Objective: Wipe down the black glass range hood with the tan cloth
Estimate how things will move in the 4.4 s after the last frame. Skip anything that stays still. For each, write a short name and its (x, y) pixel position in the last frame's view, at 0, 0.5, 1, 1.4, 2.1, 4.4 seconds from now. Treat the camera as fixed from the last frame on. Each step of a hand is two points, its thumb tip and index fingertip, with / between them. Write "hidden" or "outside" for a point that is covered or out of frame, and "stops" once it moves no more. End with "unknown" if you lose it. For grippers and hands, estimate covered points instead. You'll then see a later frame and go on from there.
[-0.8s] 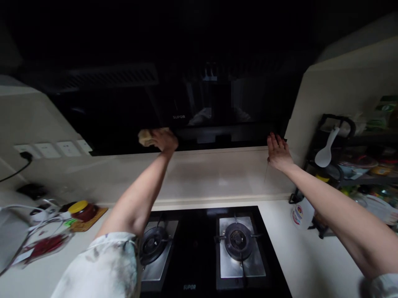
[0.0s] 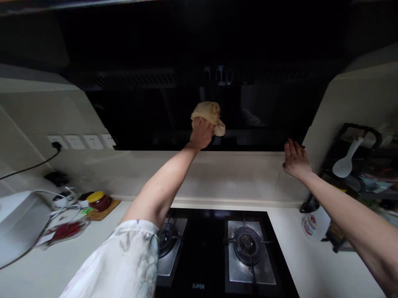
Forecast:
tan cloth: (208, 117) (147, 118) (245, 100) (211, 83) hidden hidden
left hand: (211, 129)/(216, 122) (155, 107)/(149, 107) (250, 115)/(255, 98) (213, 100)/(217, 95) unknown

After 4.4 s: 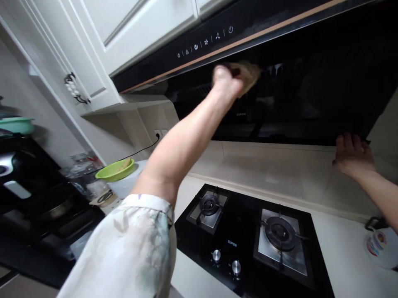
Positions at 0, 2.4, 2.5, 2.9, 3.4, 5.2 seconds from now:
tan cloth: hidden hidden hidden (333, 50) (184, 88) (226, 76)
right hand: (335, 153)/(341, 138) (337, 155)/(344, 139) (336, 155)/(342, 138) (336, 157)/(339, 138) (335, 158)/(341, 137) (289, 169)/(282, 158)

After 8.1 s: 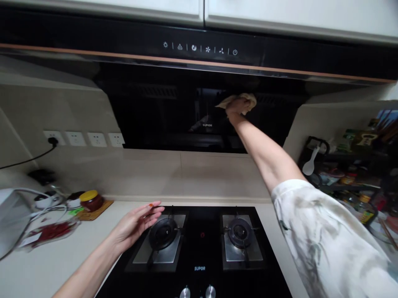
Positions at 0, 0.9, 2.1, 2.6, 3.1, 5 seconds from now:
tan cloth: (241, 101) (267, 134) hidden hidden hidden hidden
left hand: (153, 208)/(159, 202) (182, 214)/(185, 210) (200, 151)/(196, 137) (199, 152)/(196, 138) (199, 150)/(194, 138) (170, 153)/(166, 141)
right hand: (225, 96)/(232, 95) (265, 138)/(267, 130) unknown

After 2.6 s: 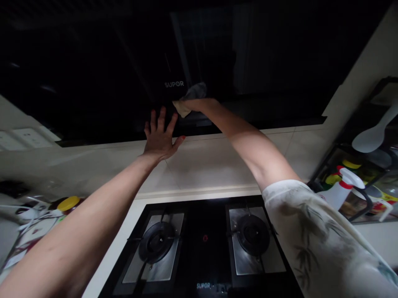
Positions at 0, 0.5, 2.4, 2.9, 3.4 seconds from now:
tan cloth: hidden hidden hidden (114, 116) (217, 102)
left hand: (184, 135)/(175, 114) (182, 133)/(173, 113) (144, 141)/(134, 124) (137, 145)/(124, 125) (132, 144)/(117, 126)

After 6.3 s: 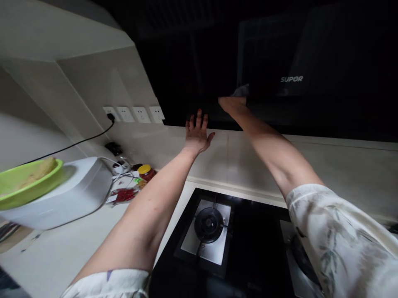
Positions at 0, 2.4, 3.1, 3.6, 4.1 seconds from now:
tan cloth: hidden (241, 100) (322, 116) (346, 122) (302, 227)
left hand: (213, 133)/(205, 114) (209, 131)/(198, 114) (211, 130)/(200, 115) (224, 133)/(213, 119) (279, 201)/(304, 217)
right hand: (215, 90)/(219, 89) (242, 102)/(239, 102) (319, 134)/(310, 124) (345, 138)/(327, 128) (314, 215)/(305, 205)

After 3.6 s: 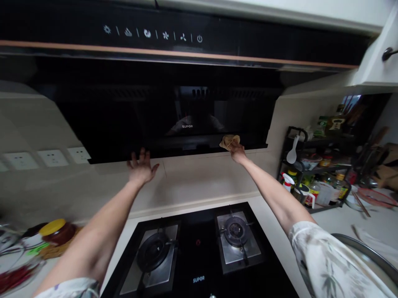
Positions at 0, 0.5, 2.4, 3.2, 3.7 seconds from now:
tan cloth: (229, 142) (218, 212) (216, 223) (250, 141) (257, 134)
left hand: (158, 162)/(147, 151) (203, 200)/(220, 205) (205, 216)/(198, 223) (165, 178)/(164, 172) (155, 161)/(146, 151)
right hand: (231, 151)/(224, 147) (221, 200)/(219, 197) (227, 206)/(225, 209) (246, 145)/(247, 143) (235, 133)/(240, 131)

